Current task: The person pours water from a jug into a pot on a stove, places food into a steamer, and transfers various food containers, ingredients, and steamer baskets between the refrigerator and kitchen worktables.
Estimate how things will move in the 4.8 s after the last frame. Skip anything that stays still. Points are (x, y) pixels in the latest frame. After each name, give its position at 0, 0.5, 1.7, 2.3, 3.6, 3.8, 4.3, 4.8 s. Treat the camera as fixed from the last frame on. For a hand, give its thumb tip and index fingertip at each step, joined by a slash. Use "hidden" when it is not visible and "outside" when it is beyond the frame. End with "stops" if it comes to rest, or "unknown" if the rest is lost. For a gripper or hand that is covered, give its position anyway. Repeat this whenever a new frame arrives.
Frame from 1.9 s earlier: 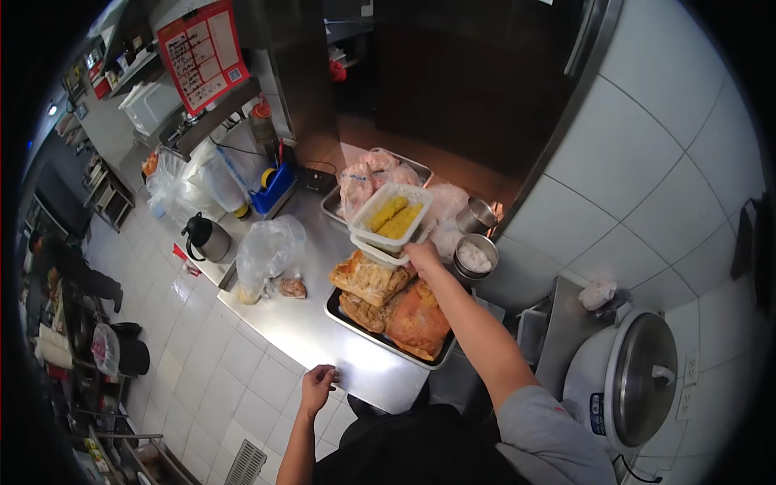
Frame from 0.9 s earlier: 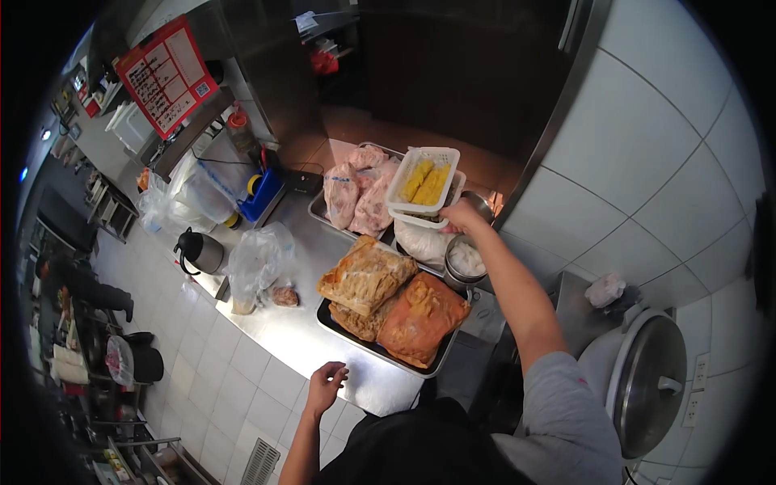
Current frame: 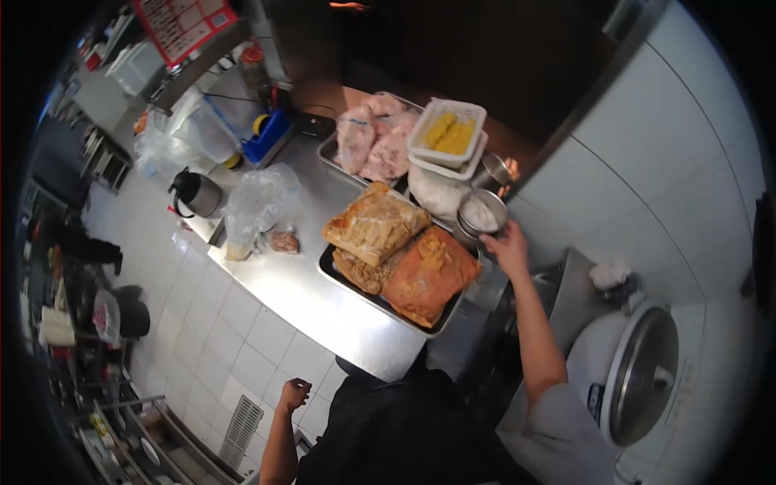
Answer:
left hand: (311, 384)/(309, 386) (272, 371)/(272, 371) (237, 444)/(245, 449) (246, 463)/(253, 467) unknown
right hand: (481, 238)/(500, 223) (479, 245)/(516, 232) (199, 372)/(198, 363) (189, 344)/(193, 340) (196, 467)/(198, 466) (203, 477)/(206, 478) outside outside

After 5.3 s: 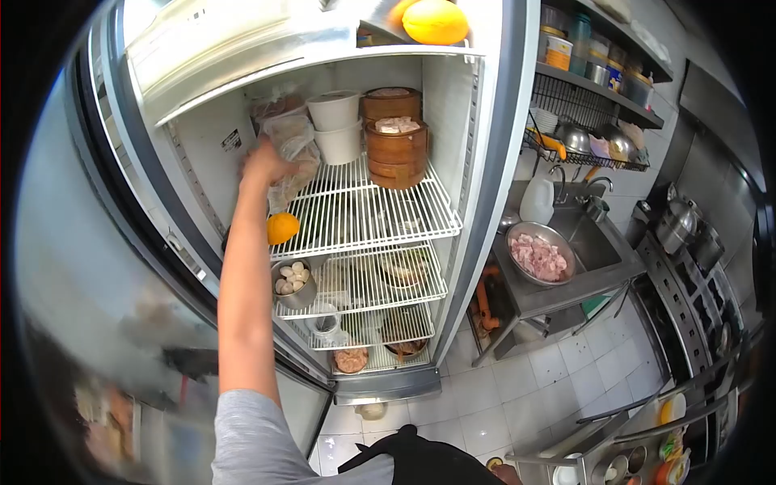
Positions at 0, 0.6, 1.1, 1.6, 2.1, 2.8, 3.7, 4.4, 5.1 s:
clear plastic bag of food: (291, 158) (314, 229) (556, 323) (591, 119) (567, 125) (605, 153) stops
small round plastic tub with dark contents: (325, 325) (325, 325) (325, 325) (325, 325) (325, 325) (325, 325) (363, 318) (371, 319) (373, 318)
left hand: (297, 164)/(267, 135) (277, 193)/(283, 171) (520, 352)/(528, 319) (477, 368)/(467, 359) (393, 461)/(394, 466) (349, 360)/(336, 360) (348, 318)/(346, 321) (367, 338)/(357, 340) (362, 328)/(353, 328)
right hand: (496, 463)/(489, 464) (468, 390)/(480, 341) (561, 322)/(562, 306) (591, 123)/(588, 120) (578, 131)/(580, 124) (528, 362)/(521, 357) (376, 319)/(384, 310) (387, 320)/(386, 307) (395, 312)/(399, 305)

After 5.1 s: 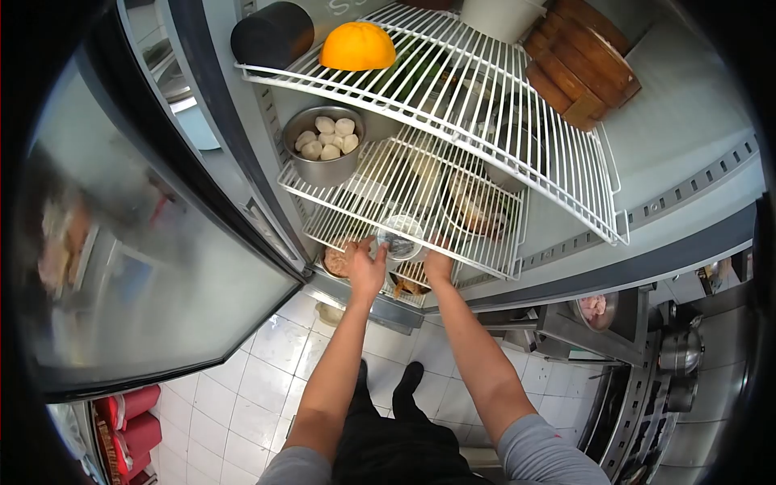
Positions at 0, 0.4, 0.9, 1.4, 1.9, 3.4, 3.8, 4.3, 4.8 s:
small round plastic tub with dark contents: (401, 239) (405, 238) (399, 238) (402, 245) (260, 413) hidden hidden hidden hidden
left hand: (382, 245)/(370, 238) (389, 238)/(383, 232) (374, 235)/(374, 237) (386, 264)/(366, 251) (248, 454)/(236, 436) unknown
right hand: (427, 244)/(435, 237) (417, 247)/(427, 231) (414, 247)/(427, 231) (416, 240)/(412, 229) (255, 408)/(251, 387) (152, 417)/(151, 414) (127, 444)/(130, 441) (139, 474)/(142, 471) outside

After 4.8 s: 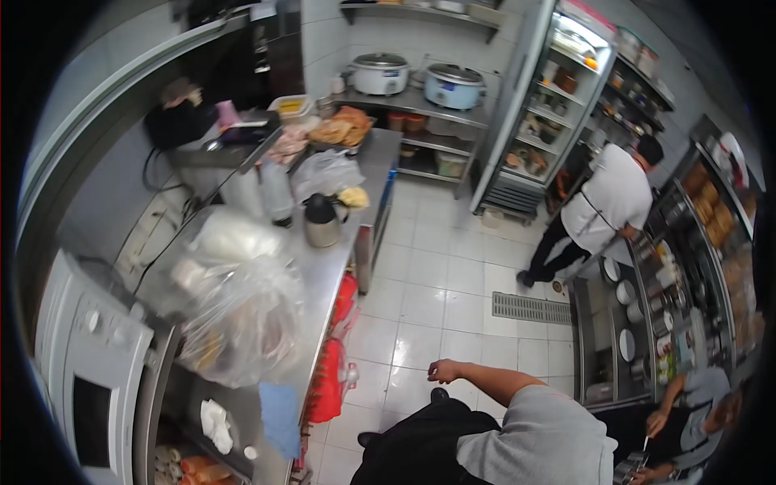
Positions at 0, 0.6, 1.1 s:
left hand: (203, 476)/(193, 479) (418, 341)/(410, 334) (468, 289)/(465, 283)
right hand: (429, 382)/(432, 377) (536, 352)/(535, 353) (584, 348)/(583, 353)

